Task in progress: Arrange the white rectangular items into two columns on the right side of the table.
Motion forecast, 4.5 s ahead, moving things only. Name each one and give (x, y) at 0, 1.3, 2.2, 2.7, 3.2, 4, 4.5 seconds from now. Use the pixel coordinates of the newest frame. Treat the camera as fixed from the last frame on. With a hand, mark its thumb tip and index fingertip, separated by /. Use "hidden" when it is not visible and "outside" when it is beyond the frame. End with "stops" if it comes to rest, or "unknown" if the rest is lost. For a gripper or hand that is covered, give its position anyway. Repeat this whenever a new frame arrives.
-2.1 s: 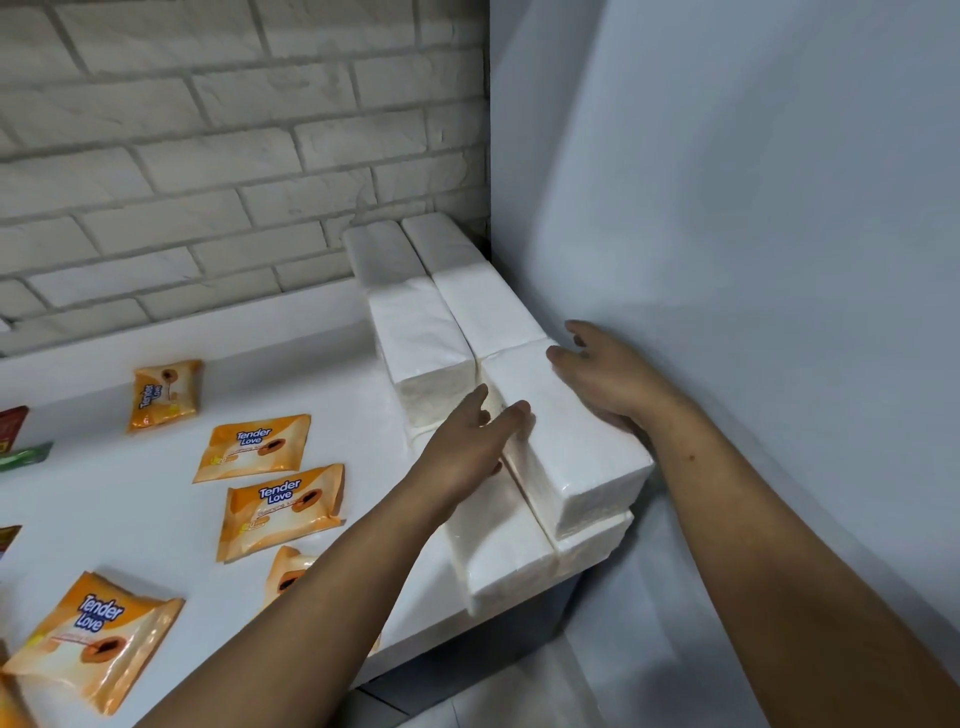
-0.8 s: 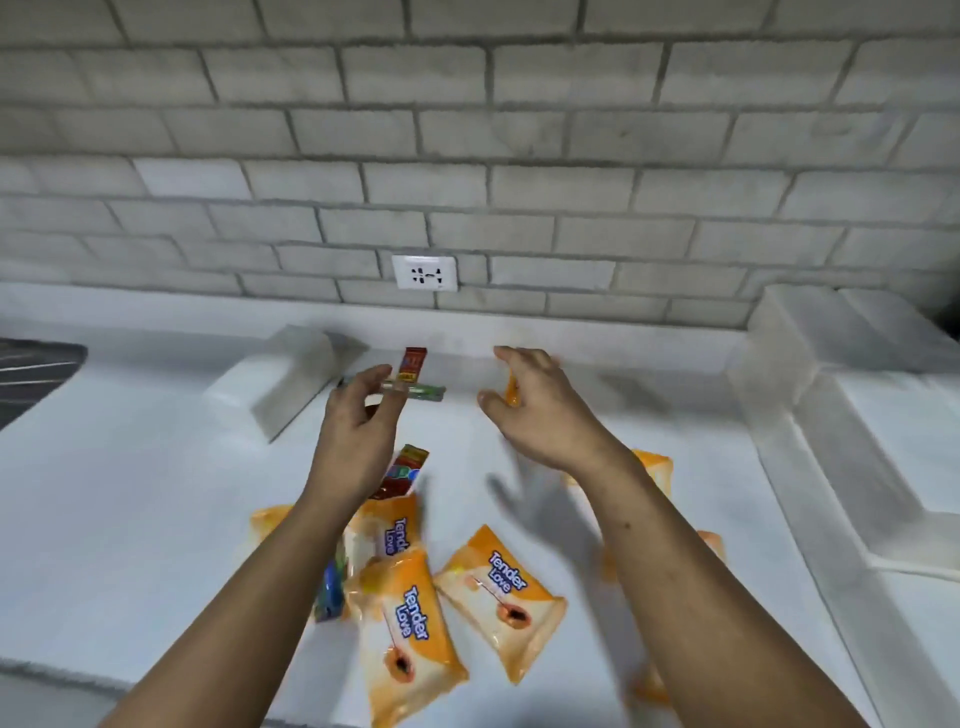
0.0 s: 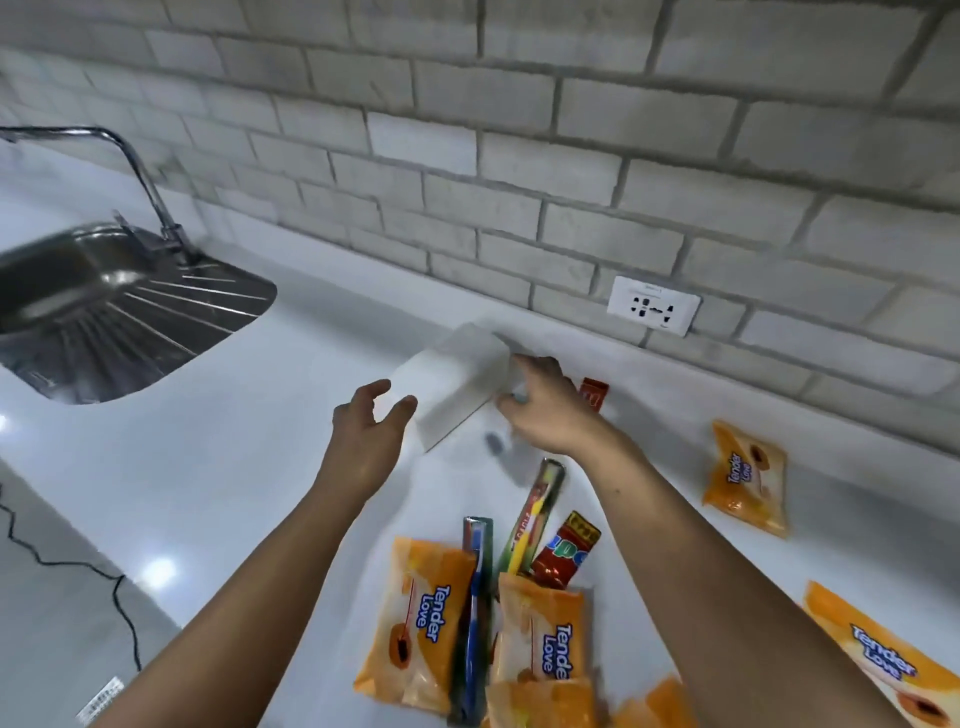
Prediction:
white rectangular tissue pack: (450, 383) (455, 392) (559, 377) (737, 500) outside outside outside
left hand: (407, 392)/(389, 378) (390, 387)/(390, 382) (482, 346)/(493, 347) (698, 453)/(696, 469) outside unknown
right hand: (496, 394)/(508, 359) (503, 376)/(506, 365) (664, 357)/(691, 346) (917, 461)/(906, 438) outside unknown

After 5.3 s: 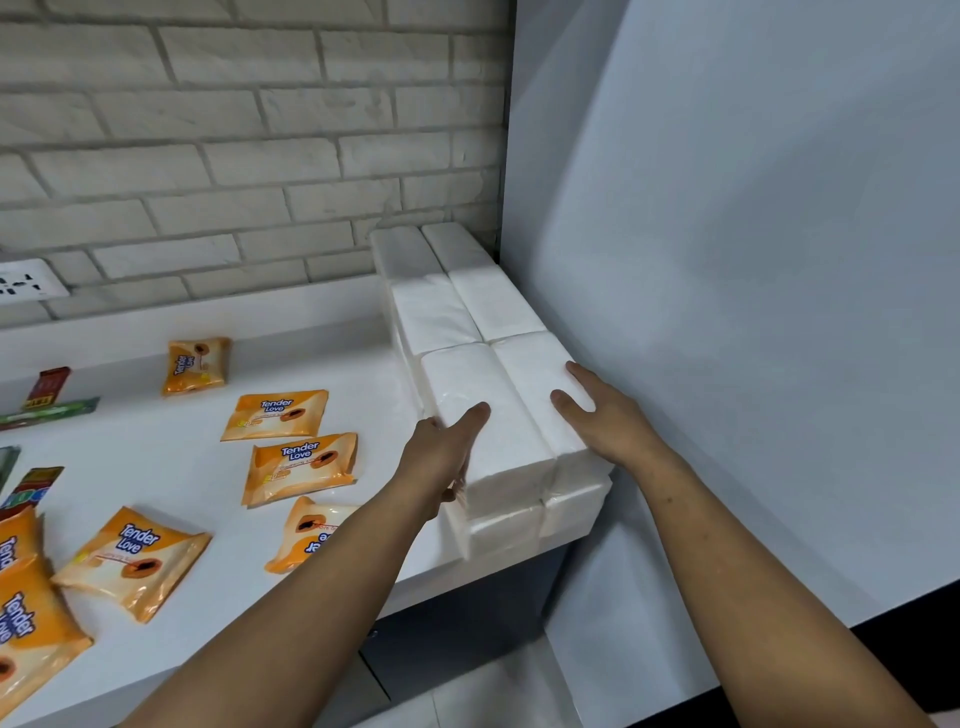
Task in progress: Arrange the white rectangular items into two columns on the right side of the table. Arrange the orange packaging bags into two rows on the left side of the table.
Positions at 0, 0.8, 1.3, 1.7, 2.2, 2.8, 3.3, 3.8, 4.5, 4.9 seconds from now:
orange Tender Love bag: (276, 414) (276, 414) (276, 414) (276, 414) (276, 414) (277, 417) (290, 414) (296, 384) (299, 352) (298, 346)
left hand: (482, 403)/(454, 431) (470, 353)/(398, 344) (472, 362)/(411, 339) (424, 349)/(372, 327) (270, 372)/(242, 341) (244, 439)/(232, 405) (257, 427)/(256, 415) (278, 406)/(267, 379) (287, 376)/(278, 351) (290, 371)/(280, 346)
right hand: (558, 389)/(570, 361) (562, 363)/(579, 343) (552, 366)/(566, 344) (537, 341)/(552, 316) (338, 335)/(355, 293) (258, 421)/(277, 392) (268, 427)/(288, 409) (285, 392)/(301, 376) (295, 361)/(307, 348) (296, 355)/(308, 339)

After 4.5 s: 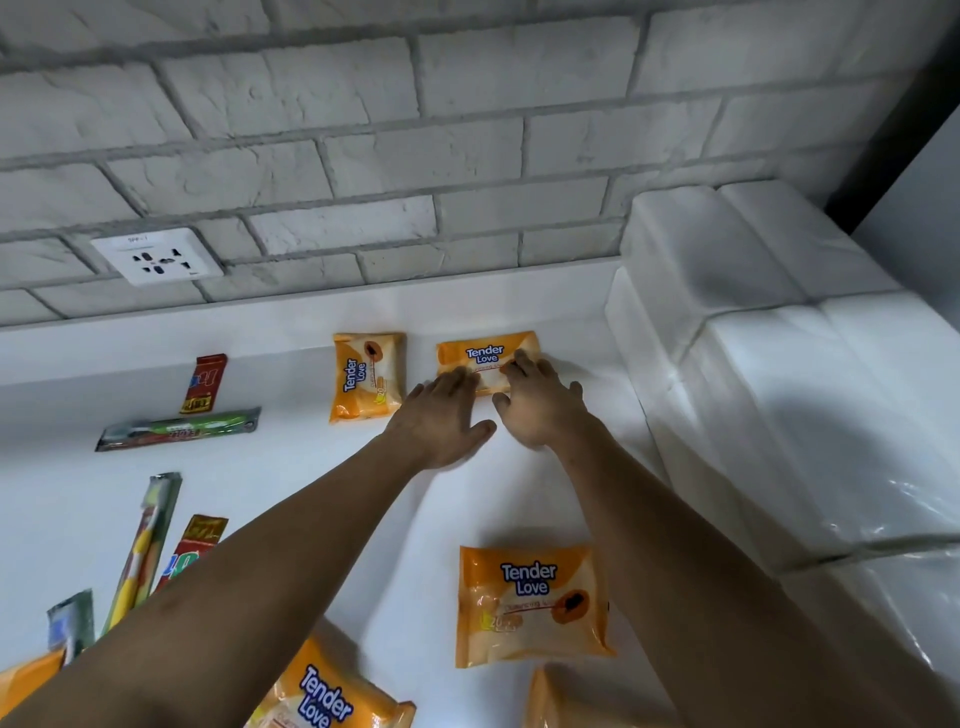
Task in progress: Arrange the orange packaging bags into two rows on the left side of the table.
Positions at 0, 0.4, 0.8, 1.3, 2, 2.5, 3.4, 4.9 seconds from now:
orange Tender Love bag: (366, 375) (366, 375) (366, 375) (369, 361) (361, 380) (373, 367) (386, 360) (386, 361)
left hand: (490, 419)/(472, 371) (491, 409)/(472, 361) (492, 403)/(475, 357) (393, 402)/(381, 373) (339, 440)/(341, 415) (359, 408)/(347, 374) (382, 407)/(362, 361) (514, 677)/(514, 626)
right hand: (497, 393)/(507, 366) (497, 383)/(507, 351) (494, 382)/(506, 346) (438, 391)/(435, 349) (380, 406)/(376, 376) (393, 417)/(394, 375) (406, 410)/(410, 366) (566, 646)/(550, 595)

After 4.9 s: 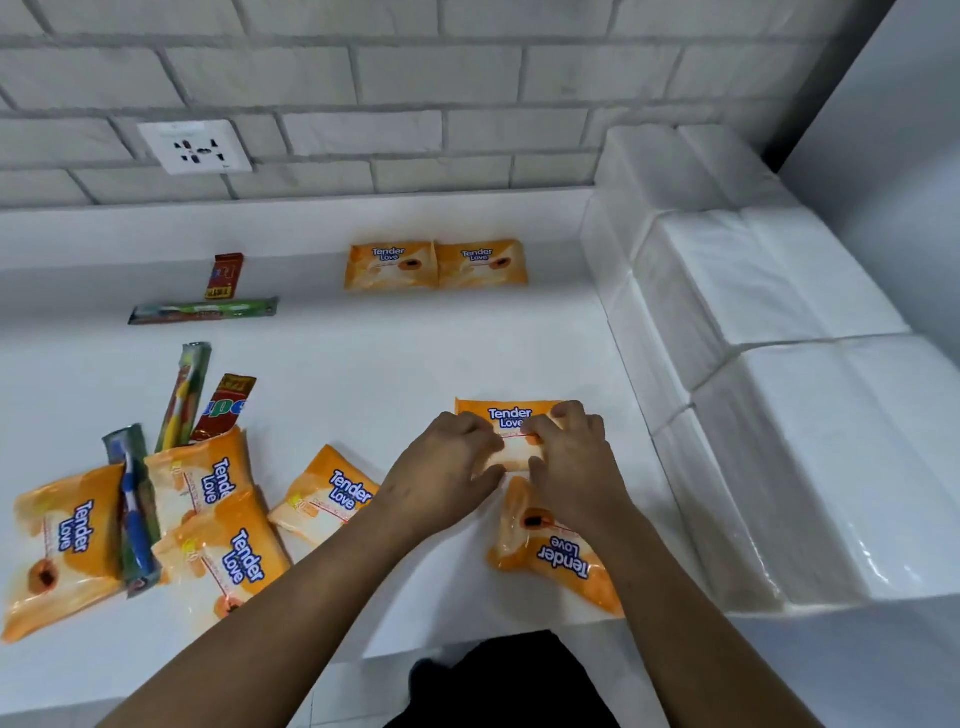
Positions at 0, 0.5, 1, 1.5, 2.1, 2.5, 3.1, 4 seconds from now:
orange Tender Love bag: (510, 431) (479, 392) (460, 343) (481, 308) stops
orange Tender Love bag: (552, 548) (552, 548) (552, 548) (552, 548) (552, 548) (552, 548) (552, 548) (512, 449)
left hand: (499, 470)/(499, 443) (476, 438)/(467, 401) (455, 382)/(447, 348) (475, 346)/(469, 312) (482, 343)/(473, 309) (479, 366)/(468, 323) (531, 490)/(526, 432) (506, 475)/(467, 444)
right hand: (538, 459)/(527, 426) (498, 411)/(490, 382) (479, 358)/(471, 330) (501, 322)/(492, 296) (505, 317)/(496, 291) (520, 336)/(513, 302) (551, 475)/(547, 428) (528, 493)/(509, 468)

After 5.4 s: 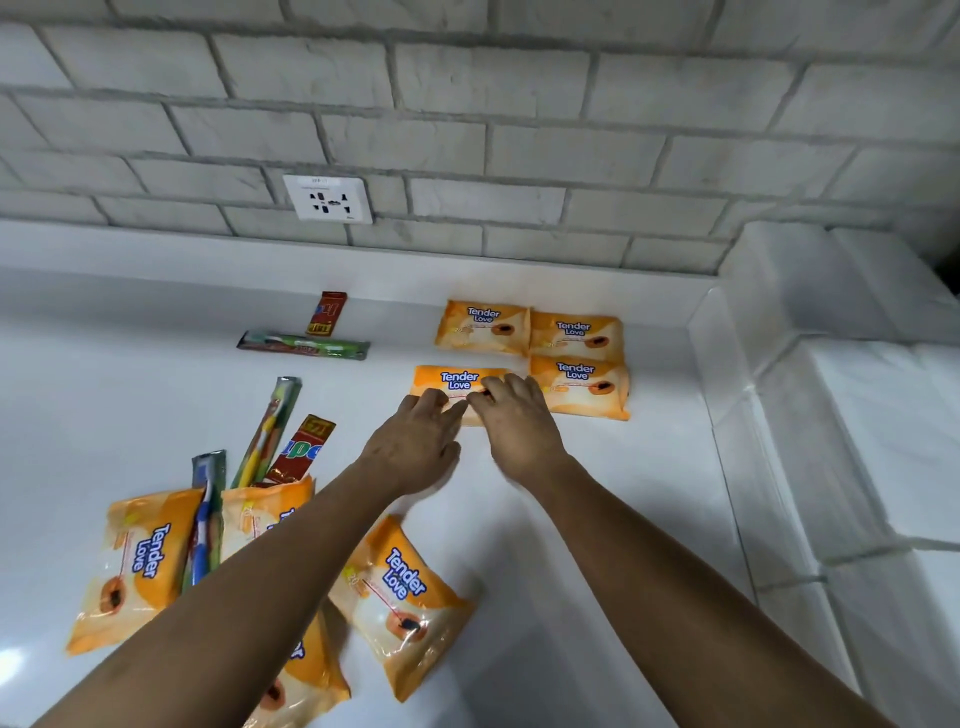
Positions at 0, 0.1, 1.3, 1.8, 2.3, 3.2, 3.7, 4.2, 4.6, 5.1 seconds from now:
orange Tender Love bag: (398, 600) (398, 600) (398, 600) (383, 622) (431, 539) (511, 405) (570, 339) (581, 328) stops
left hand: (460, 441)/(461, 395) (466, 432)/(466, 391) (401, 483)/(408, 446) (382, 565)/(392, 524) (413, 530)/(395, 473) (486, 403)/(470, 381) (558, 355)/(525, 317) (560, 348)/(552, 324) (552, 346)/(557, 333) (529, 353)/(527, 323)
right hand: (497, 428)/(474, 397) (504, 422)/(480, 389) (435, 481)/(433, 456) (366, 647)/(412, 553) (429, 563)/(472, 499) (541, 410)/(555, 406) (600, 363)/(610, 338) (618, 348)/(602, 325) (607, 353)/(605, 335) (587, 360)/(604, 330)

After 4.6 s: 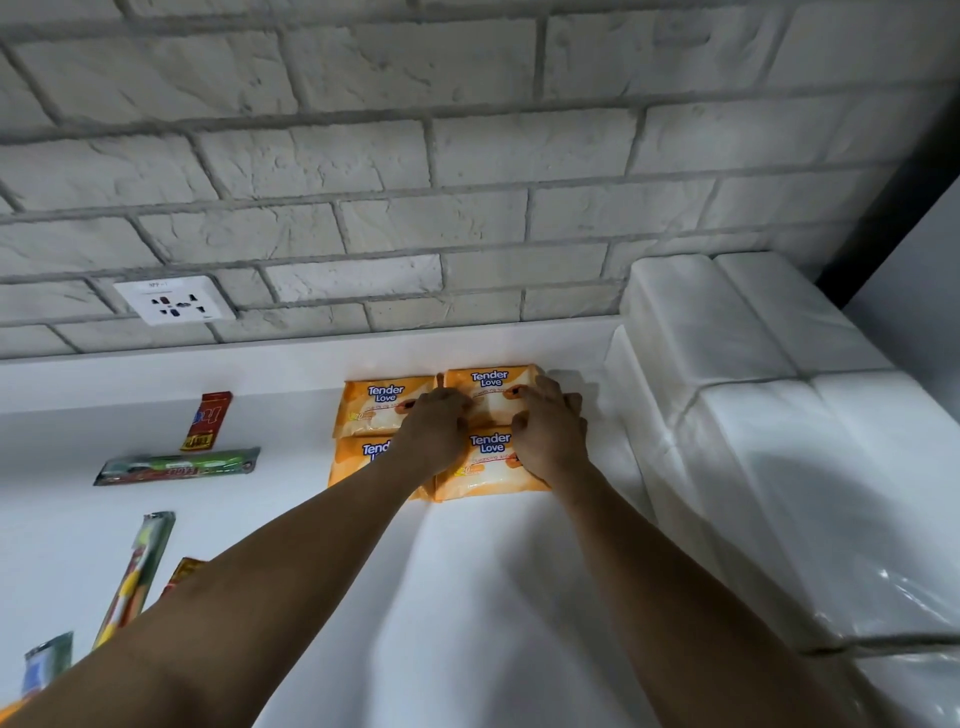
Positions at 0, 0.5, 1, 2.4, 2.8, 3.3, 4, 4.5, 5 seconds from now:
orange Tender Love bag: outside outside outside outside (336, 724) (386, 613) (381, 454) (386, 400) (385, 398)
left hand: (461, 418)/(467, 399) (433, 435)/(428, 399) (292, 555)/(279, 499) outside/(216, 714) (296, 710)/(271, 677) (344, 619)/(330, 586) (345, 455)/(323, 424) (381, 435)/(354, 390) (400, 425)/(373, 398)
right hand: (520, 416)/(517, 394) (497, 431)/(513, 392) (370, 530)/(385, 466) outside/(297, 712) (330, 721)/(403, 629) (406, 595)/(433, 578) (422, 447)/(440, 397) (419, 404)/(412, 383) (410, 428)/(408, 390)

